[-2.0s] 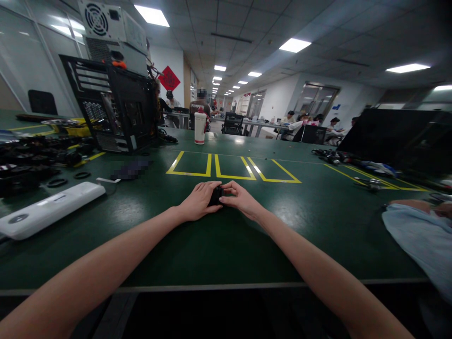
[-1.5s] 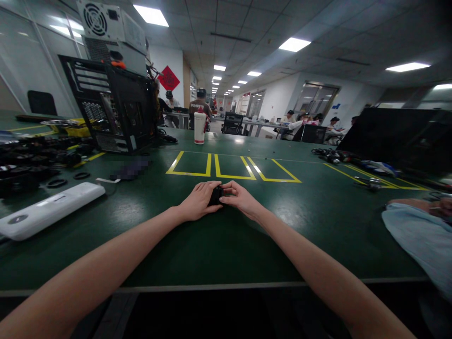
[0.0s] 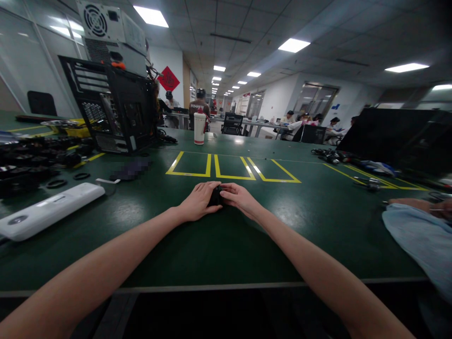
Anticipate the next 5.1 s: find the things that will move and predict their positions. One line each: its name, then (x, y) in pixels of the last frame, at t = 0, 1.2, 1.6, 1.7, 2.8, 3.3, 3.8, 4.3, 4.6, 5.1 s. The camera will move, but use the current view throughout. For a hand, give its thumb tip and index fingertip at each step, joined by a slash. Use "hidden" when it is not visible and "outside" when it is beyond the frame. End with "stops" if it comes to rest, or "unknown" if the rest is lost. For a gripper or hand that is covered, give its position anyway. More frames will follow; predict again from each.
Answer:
left hand: (221, 207)/(223, 185) (221, 207)/(223, 184) (221, 207)/(223, 184) (221, 207)/(223, 184) (221, 207)/(223, 185) (221, 207)/(223, 184) (221, 207)/(223, 184) (221, 206)/(222, 184) (220, 204)/(219, 182) (217, 194)/(215, 180)
right hand: (221, 193)/(221, 188) (221, 197)/(221, 190) (220, 195)/(221, 188) (220, 197)/(221, 189) (221, 196)/(220, 187) (220, 194)/(220, 187) (221, 193)/(222, 188) (222, 194)/(223, 191) (222, 197)/(221, 189) (220, 209)/(221, 189)

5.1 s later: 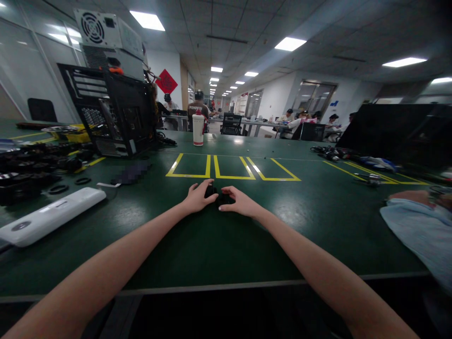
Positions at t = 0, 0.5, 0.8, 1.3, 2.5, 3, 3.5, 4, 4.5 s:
small black plastic device: (217, 195) (222, 191) (226, 188) (228, 190) hidden hidden hidden (223, 185) (222, 191)
left hand: (217, 195)/(215, 180) (224, 200)/(218, 182) (233, 194)/(223, 182) (231, 198)/(226, 181) unknown
right hand: (220, 209)/(221, 190) (226, 201)/(227, 187) (229, 200)/(228, 185) (233, 200)/(233, 191) unknown

